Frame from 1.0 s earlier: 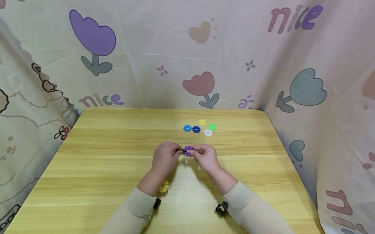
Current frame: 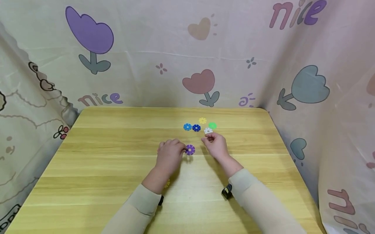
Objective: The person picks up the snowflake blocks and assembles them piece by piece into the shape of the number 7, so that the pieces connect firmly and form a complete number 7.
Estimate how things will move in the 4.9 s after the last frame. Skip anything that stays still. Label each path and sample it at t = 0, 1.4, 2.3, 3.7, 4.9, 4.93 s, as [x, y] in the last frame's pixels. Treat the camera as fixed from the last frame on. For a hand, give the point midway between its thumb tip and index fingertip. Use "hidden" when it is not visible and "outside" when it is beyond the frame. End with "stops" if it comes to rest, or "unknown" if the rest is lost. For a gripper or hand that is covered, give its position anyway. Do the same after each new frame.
multicolored chain of snowflake blocks: [167, 183] [159, 151] [166, 183] stops
white snowflake block: [208, 131] [208, 131] [205, 135] [196, 146] stops
right hand: [200, 139] [206, 134] [205, 134] [196, 149] stops

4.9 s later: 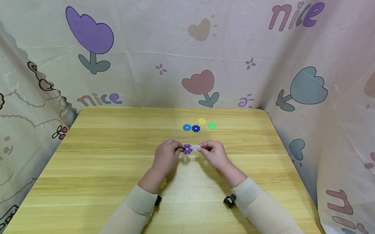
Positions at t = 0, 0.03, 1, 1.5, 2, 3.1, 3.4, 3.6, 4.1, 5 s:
multicolored chain of snowflake blocks: [163, 183] [163, 183] [184, 145] [157, 147] stops
light green snowflake block: [212, 125] [212, 125] [212, 125] [212, 125] [212, 125] [212, 125] [212, 125] [212, 125] [212, 125] [206, 134]
left hand: [178, 149] [178, 149] [182, 146] [186, 147] [184, 149] stops
right hand: [195, 150] [195, 150] [195, 150] [191, 150] [199, 146] [211, 127] [211, 125] [211, 125] [210, 126] [204, 133]

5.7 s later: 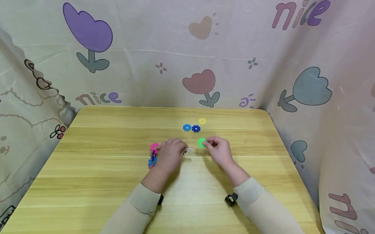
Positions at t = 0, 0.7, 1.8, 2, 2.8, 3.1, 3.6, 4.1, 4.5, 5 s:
light green snowflake block: [202, 143] [198, 149] [196, 149] [196, 150] [196, 151] [196, 150] [193, 151] stops
right hand: [200, 143] [197, 148] [195, 148] [195, 148] [195, 149] [195, 148] [198, 144] [203, 132] [203, 126] [203, 121]

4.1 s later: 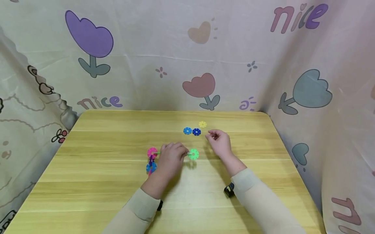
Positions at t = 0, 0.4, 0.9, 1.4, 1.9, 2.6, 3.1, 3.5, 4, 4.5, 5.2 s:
white snowflake block: [189, 154] [189, 154] [189, 155] [188, 155] [188, 155] [185, 151] stops
yellow snowflake block: [203, 124] [203, 124] [203, 124] [202, 123] [204, 123] [205, 129] [202, 136] [199, 144] [198, 147] stops
right hand: [203, 135] [203, 129] [203, 124] [201, 124] [203, 124] [206, 128] [202, 137] [200, 146] [199, 149] stops

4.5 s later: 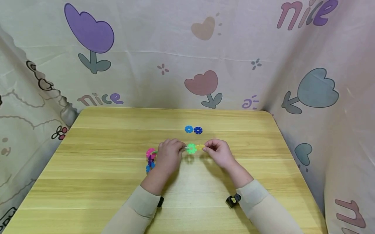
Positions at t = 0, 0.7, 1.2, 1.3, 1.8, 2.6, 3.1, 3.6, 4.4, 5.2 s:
left hand: [181, 149] [182, 149] [182, 148] [183, 148] [191, 149] [190, 152] stops
right hand: [201, 149] [200, 150] [199, 151] [200, 150] [198, 150] [205, 139] [201, 132] [198, 131] [196, 130] [201, 135]

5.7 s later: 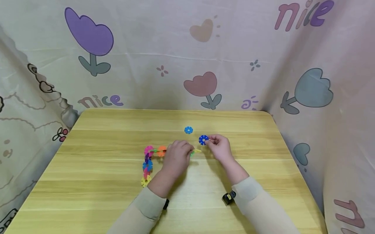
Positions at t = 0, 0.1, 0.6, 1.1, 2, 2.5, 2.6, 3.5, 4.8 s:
dark blue snowflake block: [204, 140] [204, 142] [206, 149] [204, 151] [204, 154] [205, 157] [205, 157] [198, 156] [196, 155]
right hand: [203, 141] [204, 143] [206, 149] [204, 151] [203, 155] [204, 158] [204, 158] [203, 145] [189, 132]

